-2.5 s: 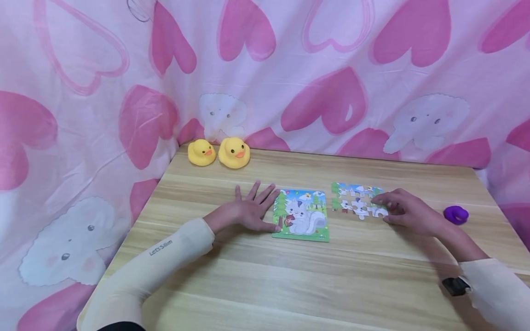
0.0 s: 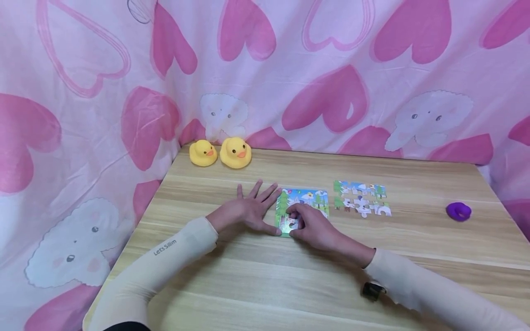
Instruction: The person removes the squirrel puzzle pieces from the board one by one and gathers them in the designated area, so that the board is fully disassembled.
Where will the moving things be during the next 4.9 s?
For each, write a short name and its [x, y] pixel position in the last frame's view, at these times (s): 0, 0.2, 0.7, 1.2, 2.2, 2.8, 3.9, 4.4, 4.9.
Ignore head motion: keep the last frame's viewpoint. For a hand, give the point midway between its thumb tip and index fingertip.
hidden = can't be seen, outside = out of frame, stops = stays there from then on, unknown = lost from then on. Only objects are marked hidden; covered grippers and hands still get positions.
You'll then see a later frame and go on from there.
puzzle piece with tree trunk and acorn: [288, 224] [288, 223] [289, 222] [290, 222] [343, 220] [343, 220] hidden [344, 219] [344, 219]
right hand: [290, 224] [289, 225] [291, 225] [300, 220] [347, 223] [346, 221] [310, 227] [305, 230] [305, 226]

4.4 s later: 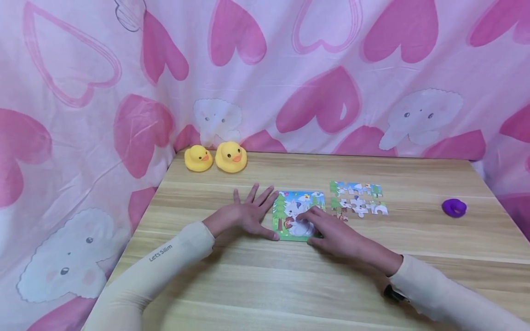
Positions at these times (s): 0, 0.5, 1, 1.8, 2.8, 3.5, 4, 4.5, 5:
puzzle piece with white squirrel body: [300, 227] [300, 227] [301, 227] [305, 222] [359, 222] stops
right hand: [302, 232] [302, 228] [302, 230] [306, 227] [362, 226] [364, 227] [362, 227] [334, 235] [318, 232]

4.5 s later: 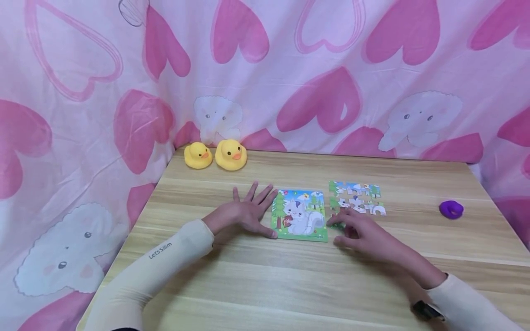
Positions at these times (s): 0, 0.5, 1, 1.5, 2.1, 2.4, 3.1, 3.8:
puzzle piece with tail base and grass: [316, 227] [316, 227] [316, 227] [316, 226] [316, 224] [327, 216] [373, 223] [384, 225]
right hand: [333, 234] [317, 231] [316, 226] [317, 227] [317, 225] [330, 218] [377, 225] [387, 227]

